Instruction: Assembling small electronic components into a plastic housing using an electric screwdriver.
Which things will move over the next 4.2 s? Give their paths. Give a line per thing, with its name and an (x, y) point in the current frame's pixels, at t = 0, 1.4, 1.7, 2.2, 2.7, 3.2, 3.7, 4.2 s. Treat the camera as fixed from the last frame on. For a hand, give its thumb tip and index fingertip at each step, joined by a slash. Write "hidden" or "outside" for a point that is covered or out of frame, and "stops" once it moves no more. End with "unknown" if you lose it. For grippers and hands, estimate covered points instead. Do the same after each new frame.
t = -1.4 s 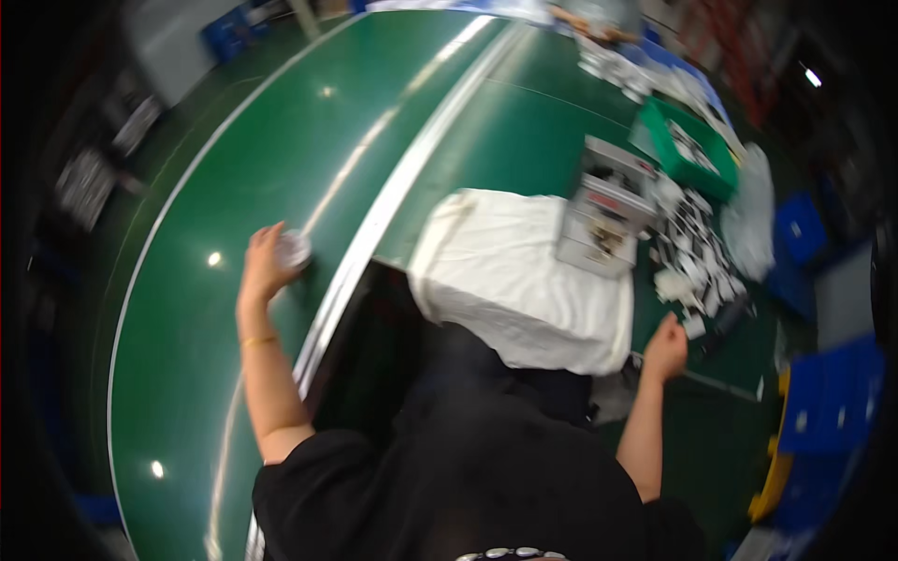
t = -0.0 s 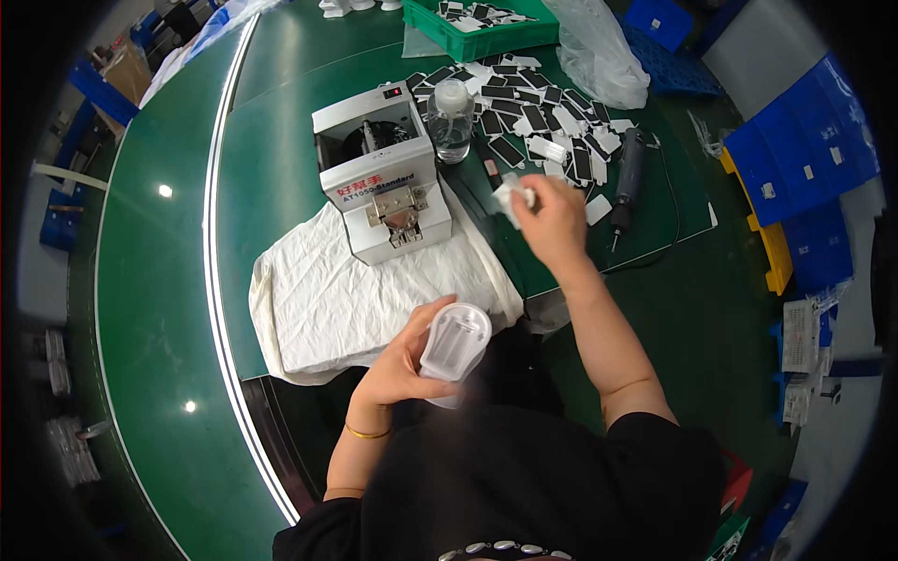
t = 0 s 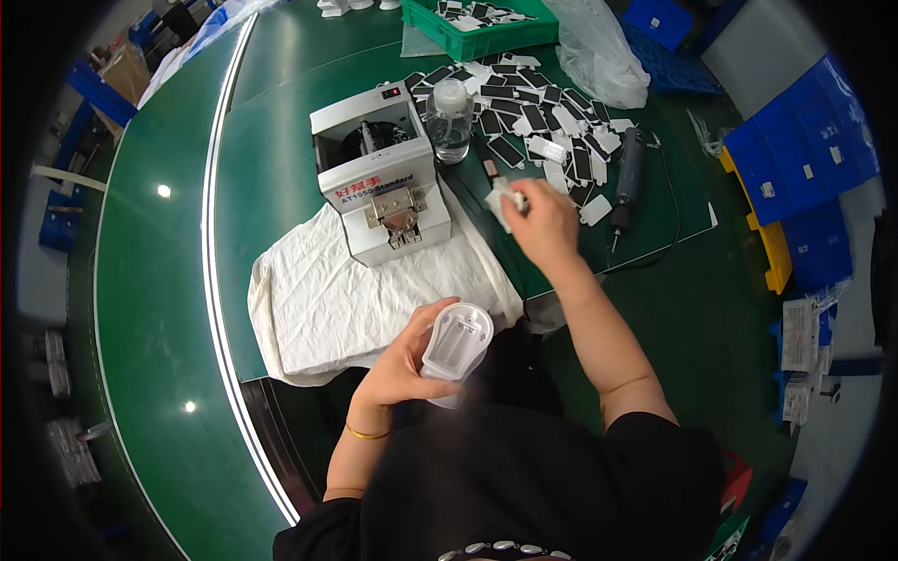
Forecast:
white plastic housing: (456, 345) (435, 323) (429, 323) (437, 333) (442, 332) (414, 319) (437, 324) (443, 324)
dark electric screwdriver: (629, 177) (629, 177) (629, 177) (629, 177) (629, 177) (628, 180) (634, 176) (395, 145)
white battery cover: hidden (465, 304) (431, 330) (440, 344) (445, 349) (417, 326) (443, 334) (446, 333)
left hand: (456, 396)/(453, 300) (465, 356)/(387, 282) (466, 354)/(384, 283) (467, 369)/(390, 288) (435, 338)/(391, 278) (447, 350)/(382, 281) (451, 353)/(438, 302) (453, 355)/(455, 311)
right hand: (508, 198)/(516, 186) (473, 291)/(458, 268) (441, 325)/(426, 306) (443, 325)/(442, 273) (444, 334)/(441, 286) (611, 175)/(635, 162) (638, 161)/(624, 144) (376, 194)/(382, 105)

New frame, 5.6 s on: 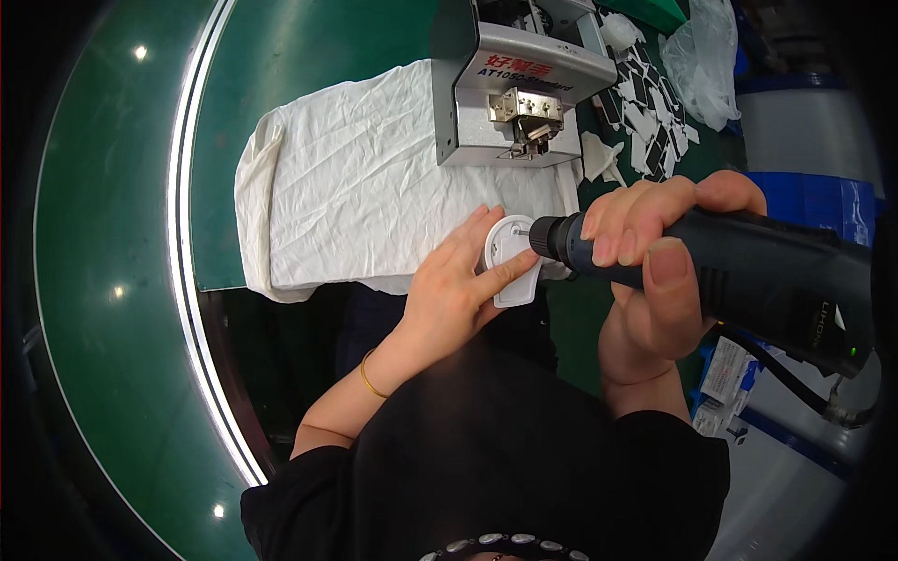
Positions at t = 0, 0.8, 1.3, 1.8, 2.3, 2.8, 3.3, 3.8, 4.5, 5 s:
white plastic housing: (512, 259) (510, 259) (507, 257) (502, 258) (492, 260) (486, 263) (488, 262) (504, 258) (509, 262) (483, 253)
dark electric screwdriver: (709, 264) (714, 243) (729, 211) (685, 215) (653, 159) (681, 151) (674, 157) (657, 151) (666, 175) (683, 179)
white battery cover: (515, 276) (512, 274) (506, 271) (499, 271) (482, 271) (474, 272) (480, 272) (501, 266) (508, 271) (471, 258)
left hand: (493, 301)/(536, 254) (497, 300)/(536, 251) (497, 296)/(532, 253) (490, 294)/(512, 229) (478, 294)/(498, 226) (470, 293)/(489, 226) (478, 294)/(492, 228) (498, 287)/(491, 205) (511, 297)/(476, 199) (516, 323)/(425, 185)
right hand: (660, 253)/(705, 161) (604, 221)/(652, 129) (748, 196)/(752, 144) (690, 184)/(688, 181) (656, 134)/(650, 123) (673, 135)/(674, 127) (660, 139)/(662, 133) (653, 124)/(654, 123) (674, 152)/(682, 150) (511, 329)/(509, 253)

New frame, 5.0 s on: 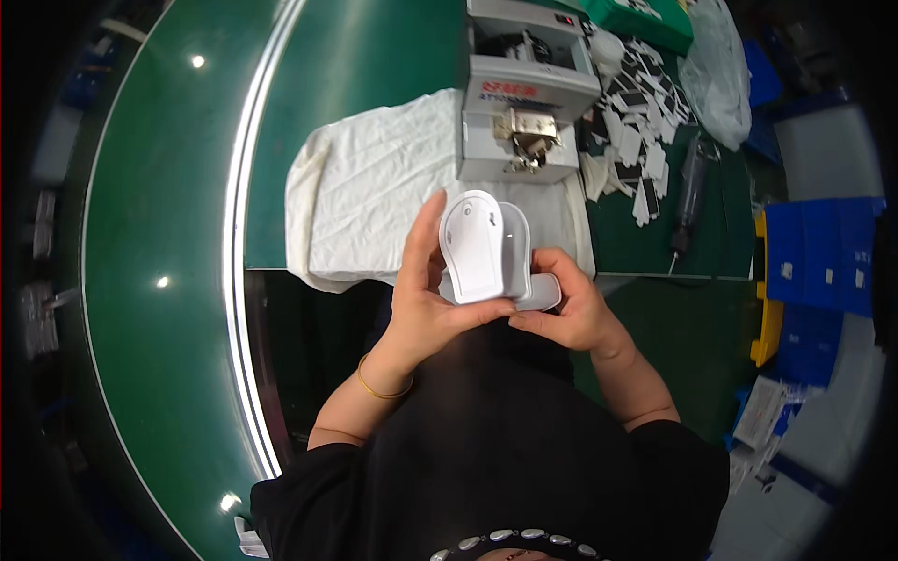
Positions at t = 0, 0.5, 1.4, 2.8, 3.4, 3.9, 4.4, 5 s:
white plastic housing: (484, 252) (242, 154) (207, 98) stops
white plastic housing: (250, 537) (250, 537) (250, 537) (515, 293) (507, 282) stops
white battery cover: hidden hidden hidden (650, 193) (621, 232) (523, 296) (513, 295) (521, 292)
left hand: (510, 316)/(436, 192) (252, 180)/(220, 170) (225, 503)/(225, 518) (537, 361)/(502, 208) (538, 342)/(471, 198) (542, 334)/(486, 201) (529, 329)/(492, 203) (527, 329)/(513, 224)
right hand: (513, 330)/(515, 260) (432, 237)/(433, 196) (444, 214)/(441, 204) (633, 186)/(653, 180) (630, 223)/(640, 189) (526, 290)/(534, 259) (526, 282)/(538, 210) (594, 239)/(605, 191)

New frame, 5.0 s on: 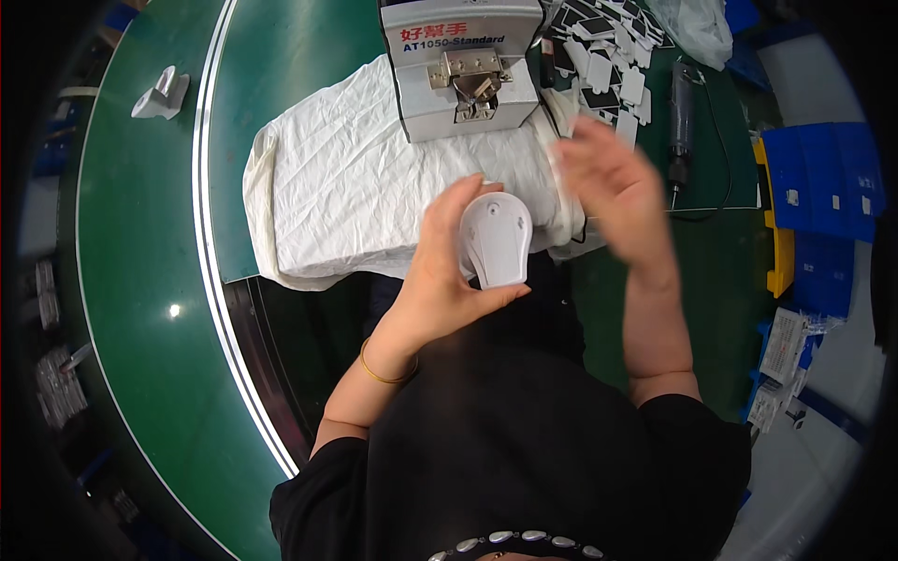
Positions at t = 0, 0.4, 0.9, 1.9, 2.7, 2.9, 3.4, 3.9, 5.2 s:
white plastic housing: (495, 240) (487, 224) (485, 225) (498, 224) (501, 224) (501, 223) (497, 221) (484, 224) (488, 224)
dark electric screwdriver: (681, 123) (682, 124) (662, 59) (615, 57) (614, 143) (609, 144) (692, 107) (690, 127) (667, 115)
small white wiping cloth: (563, 108) (563, 108) (563, 108) (563, 108) (563, 108) (563, 108) (563, 108) (563, 108) outside
left hand: (516, 291)/(475, 177) (503, 273)/(477, 192) (495, 267)/(499, 209) (498, 267)/(510, 209) (498, 263)/(507, 210) stops
right hand: (575, 179)/(579, 123) (669, 114)/(691, 113) (682, 31)/outside (549, 50)/outside (521, 150)/(562, 46) (515, 150)/(550, 61) (690, 69)/(695, 46) (682, 101)/(687, 104) outside

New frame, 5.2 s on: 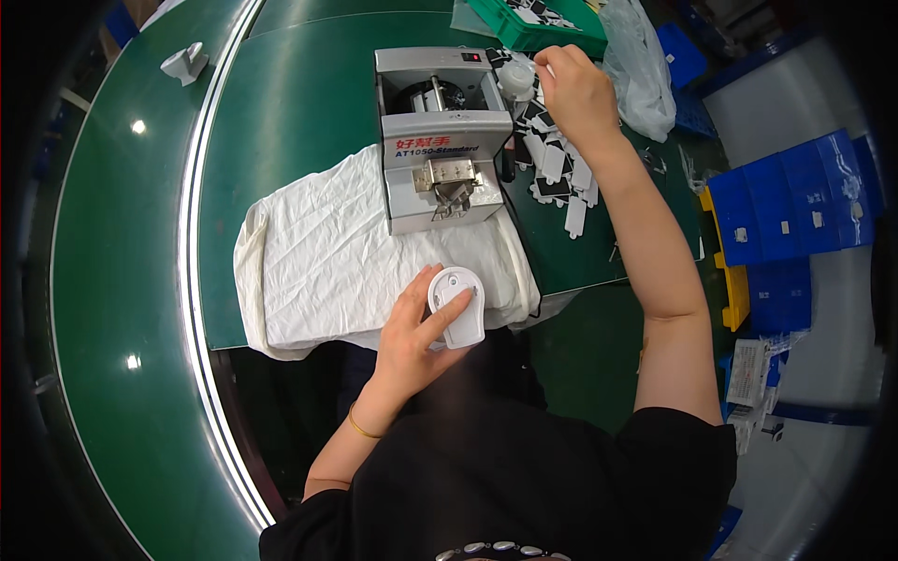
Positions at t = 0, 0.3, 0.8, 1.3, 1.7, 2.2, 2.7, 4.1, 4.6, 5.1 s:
small white wiping cloth: (522, 76) (510, 77) (514, 86) (468, 268) (480, 269) (478, 335) (481, 297) (489, 285) (476, 282) (483, 283)
left hand: (462, 338)/(469, 293) (464, 343)/(471, 296) (464, 339)/(473, 296) (467, 340)/(476, 299) (466, 341)/(478, 299) (470, 334)/(419, 268) (470, 333)/(419, 264) (463, 342)/(442, 265) stops
right hand: (537, 68)/(540, 61) (532, 80)/(521, 69) (546, 86)/(537, 76) (498, 279)/(470, 273) (507, 280)/(478, 273) (507, 340)/(485, 334) (508, 302)/(483, 296) (492, 279)/(497, 273) stops

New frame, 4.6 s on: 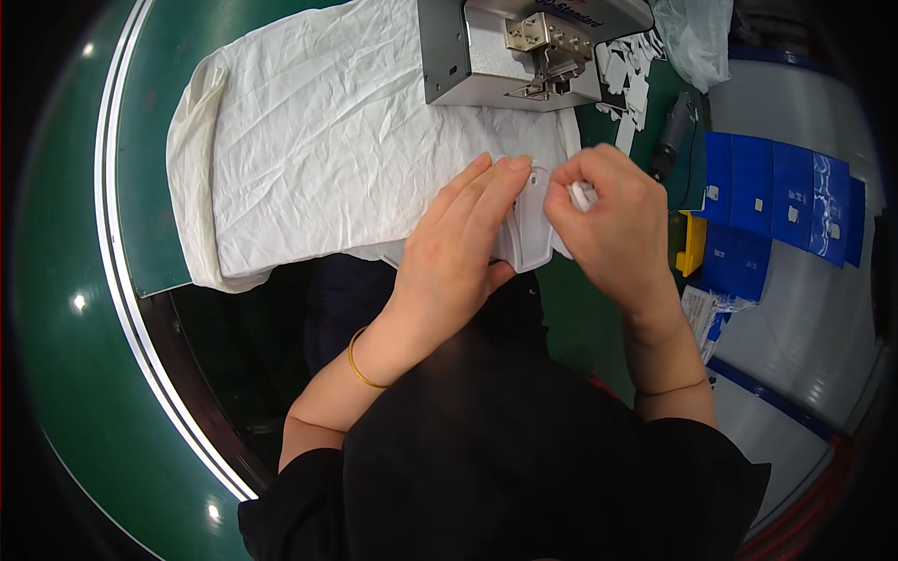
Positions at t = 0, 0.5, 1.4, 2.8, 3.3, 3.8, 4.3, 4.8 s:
white plastic housing: (529, 215) (528, 213) (516, 215) (508, 216) (505, 220) (497, 221) (506, 212) (500, 196)
small white wiping cloth: (579, 196) (582, 196) (566, 202) (562, 194) (515, 155) (552, 175) (580, 192) (593, 133)
white battery cover: (532, 227) (532, 224) (520, 227) (512, 226) (512, 230) (504, 233) (508, 223) (492, 206)
left hand: (499, 260)/(526, 162) (498, 262)/(517, 163) (496, 253)/(502, 162) (505, 254)/(483, 140) (500, 253)/(464, 134) (498, 256)/(460, 135) (505, 253)/(466, 132) (530, 273)/(417, 109)
right hand: (562, 185)/(568, 179) (562, 189)/(569, 184) (549, 184)/(552, 177) (549, 184)/(551, 170) (518, 180)/(504, 175) (514, 176)/(507, 167) (566, 191)/(563, 178) (532, 256)/(540, 195)

